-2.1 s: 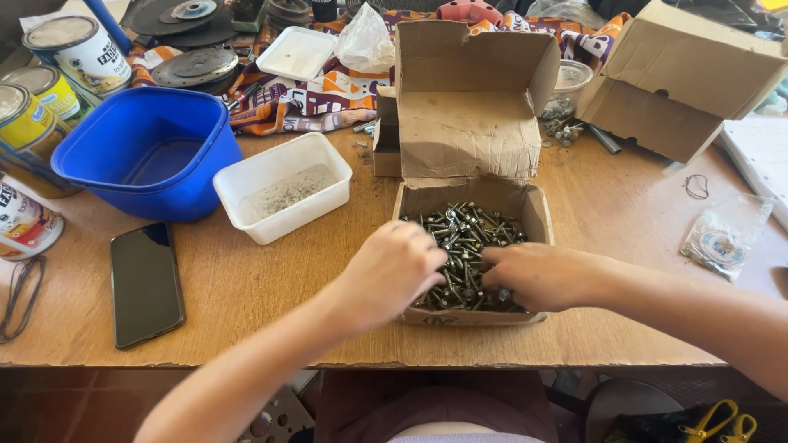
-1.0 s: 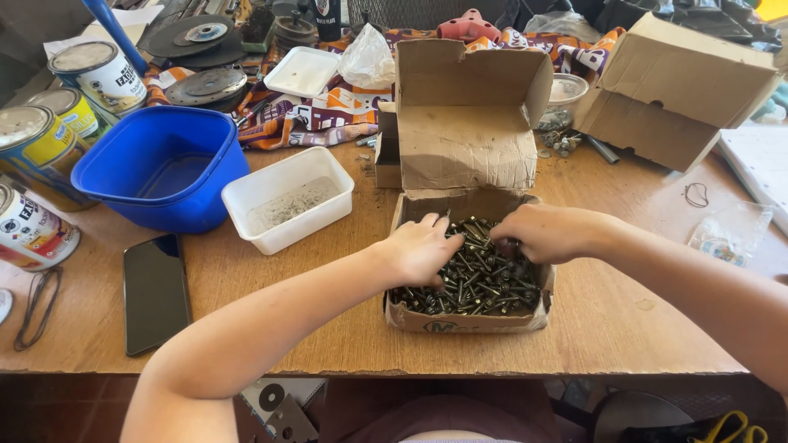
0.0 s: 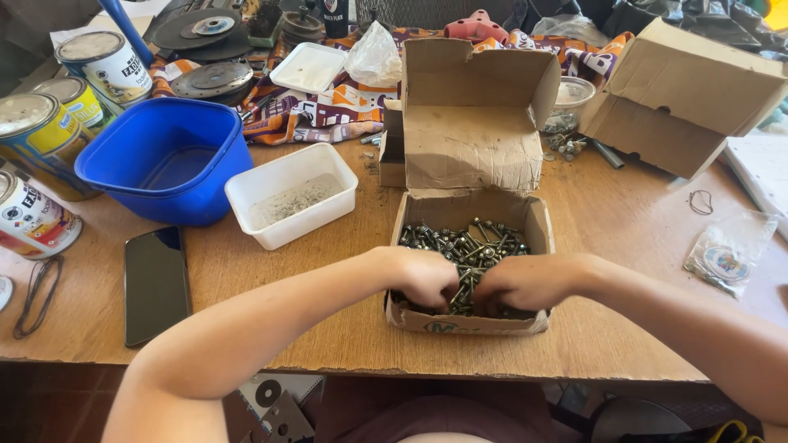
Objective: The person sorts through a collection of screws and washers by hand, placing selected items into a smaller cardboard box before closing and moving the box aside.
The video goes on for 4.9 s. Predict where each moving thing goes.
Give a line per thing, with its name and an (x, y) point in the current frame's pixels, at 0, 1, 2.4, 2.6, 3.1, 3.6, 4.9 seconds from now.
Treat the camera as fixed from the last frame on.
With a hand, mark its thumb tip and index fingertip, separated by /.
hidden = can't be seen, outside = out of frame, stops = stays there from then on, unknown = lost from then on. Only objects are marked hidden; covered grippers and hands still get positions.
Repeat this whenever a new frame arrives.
Metalbo cardboard box of screws: (468, 262) (468, 262) (466, 243) (467, 245) (476, 264) (471, 260) (476, 239)
left hand: (445, 311)/(441, 307) (402, 171)/(390, 146) (429, 193)/(391, 105) (431, 195)/(423, 134) (394, 352)/(407, 282) (419, 330)/(376, 253) (438, 306)/(404, 228)
right hand: (496, 298)/(483, 319) (559, 165)/(555, 154) (567, 197)/(622, 126) (591, 180)/(602, 139) (565, 350)/(559, 285) (537, 326)/(566, 260) (503, 309)/(523, 271)

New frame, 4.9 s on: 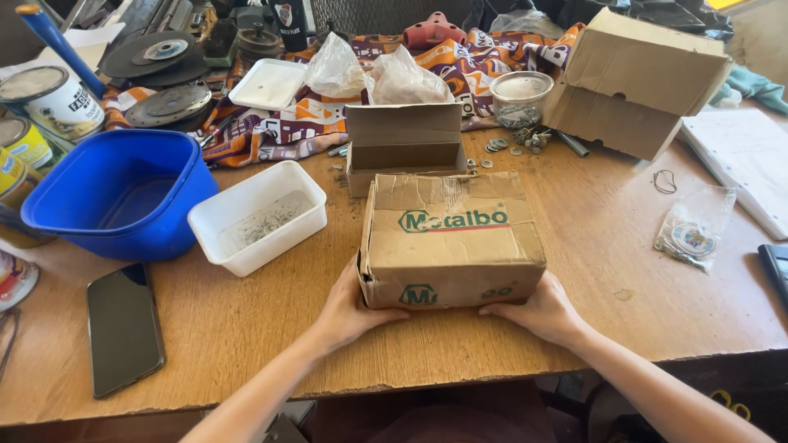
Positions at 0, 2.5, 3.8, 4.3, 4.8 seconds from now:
Metalbo cardboard box of screws: (451, 244) (661, 7) stops
small open cardboard box: (405, 153) (405, 153) (416, 219) (428, 223) (424, 237)
left hand: (415, 320)/(375, 243) (402, 110)/(384, 39) (373, 264)/(337, 163) (390, 270)/(348, 177) (388, 277)/(368, 212)
right hand: (482, 313)/(498, 273) (631, 111)/(669, 74) (480, 246)/(480, 178) (487, 258)/(491, 178) (479, 183)/(480, 172)

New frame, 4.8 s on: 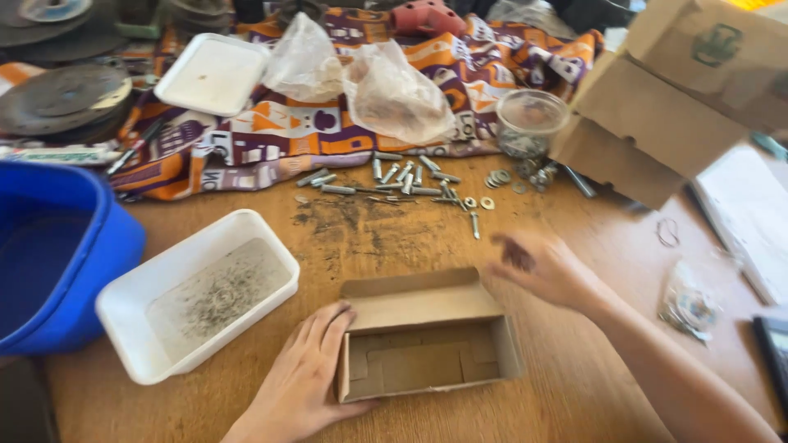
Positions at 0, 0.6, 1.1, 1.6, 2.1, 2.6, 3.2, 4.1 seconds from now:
small open cardboard box: (425, 338) (428, 339) (423, 325) (418, 318) (415, 316) (416, 322) (373, 270) (383, 263)
handful of small screws: (448, 197) (454, 196) hidden hidden hidden hidden (485, 234) (499, 250)
left hand: (382, 406)/(356, 312) (381, 411)/(349, 310) (383, 399)/(346, 296) (376, 397)/(342, 285) (371, 384)/(347, 285) (371, 388)/(346, 285) (348, 337)/(294, 258) (411, 346)/(408, 301)
right hand: (494, 266)/(492, 244) (462, 205)/(460, 194) (434, 201)/(445, 193) (445, 217)/(462, 211) (439, 219)/(458, 227) (446, 219)/(458, 225) (468, 234)/(489, 232) (529, 236)/(525, 227)

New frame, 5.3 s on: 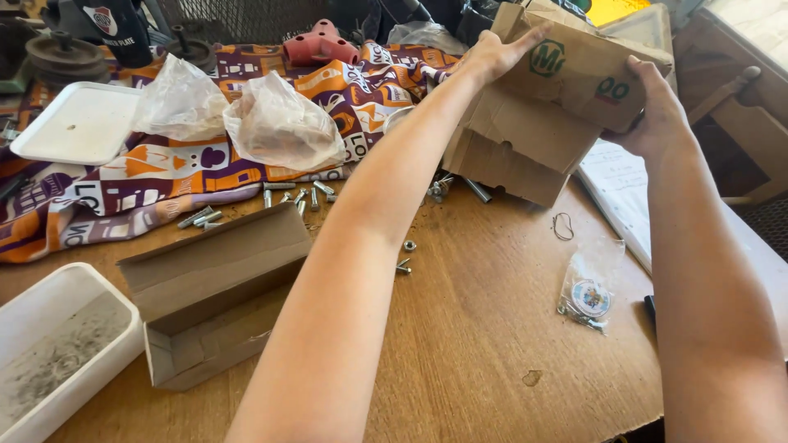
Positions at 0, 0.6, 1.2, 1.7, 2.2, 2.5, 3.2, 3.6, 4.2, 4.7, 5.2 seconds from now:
Metalbo cardboard box of screws: (585, 68) (605, 49) (513, 302) (494, 326) (490, 333) (481, 318) stops
handful of small screws: (404, 266) (404, 266) (404, 266) (404, 266) (404, 266) (404, 266) (404, 266) (404, 266) (393, 262) (490, 283) (484, 288)
left hand: (547, 30)/(482, 29) (526, 57)/outside (434, 348)/(414, 267) (414, 366)/(390, 297) (404, 372)/(401, 292) (384, 269)/(388, 252) (364, 209)/(357, 218) (474, 308)/(465, 295) (380, 245)/(384, 245) (478, 301)/(482, 271) (416, 240)/(410, 240)
right hand: (627, 57)/(623, 67) (655, 64)/(668, 53) (574, 354)/(576, 338) (560, 394)/(582, 355) (667, 401)/(625, 330) (711, 235)/(631, 197) (585, 303)/(573, 275) (508, 306)/(503, 285) (491, 304)/(486, 291) (497, 303)/(502, 282) (496, 309)/(500, 288)

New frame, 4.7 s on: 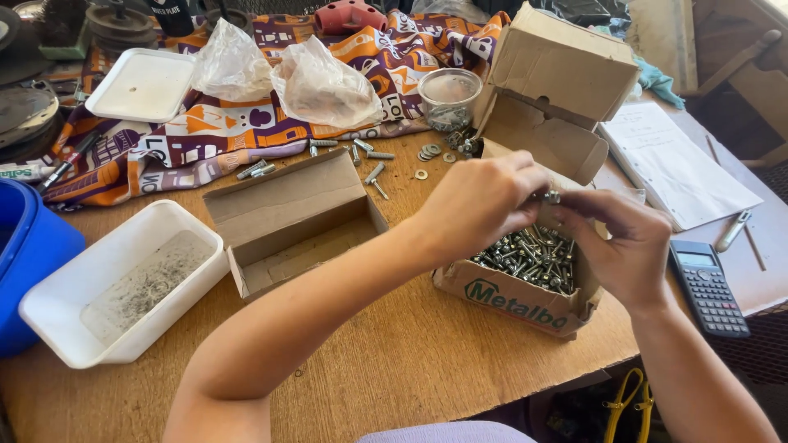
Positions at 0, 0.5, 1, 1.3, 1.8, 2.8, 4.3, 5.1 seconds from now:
handful of small screws: (549, 197) (543, 206) (561, 217) (569, 215) (586, 211) hidden hidden hidden
left hand: (536, 216)/(541, 189) (468, 179)/(463, 178) (422, 209)/(424, 213) (419, 193)/(420, 196) (541, 220)/(551, 211) (456, 166)/(456, 160) (466, 228)/(456, 176) (500, 155)/(490, 165)
right hand: (554, 216)/(560, 196) (551, 224)/(555, 205) (551, 229)/(551, 220) (549, 237)/(547, 222) (566, 226)/(571, 209) (570, 227)/(571, 209) (573, 193)/(575, 192) (581, 181)/(582, 188)

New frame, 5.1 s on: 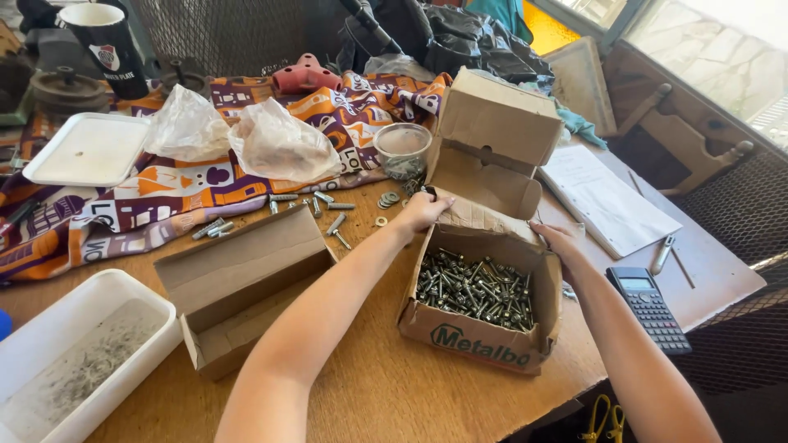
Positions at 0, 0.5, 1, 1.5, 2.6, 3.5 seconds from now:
Metalbo cardboard box of screws: (480, 293) (476, 301) (482, 302) (498, 315) (485, 311) (548, 191)
left hand: (456, 200)/(449, 210) (443, 210)/(439, 203) (411, 249)/(439, 215) (440, 357)/(419, 289) (438, 384)/(391, 295) (478, 248)/(453, 166)
right hand: (531, 220)/(533, 226) (546, 218)/(547, 205) (660, 240)/(599, 242) (588, 342)/(587, 305) (524, 377)/(556, 320) (561, 276)/(593, 226)

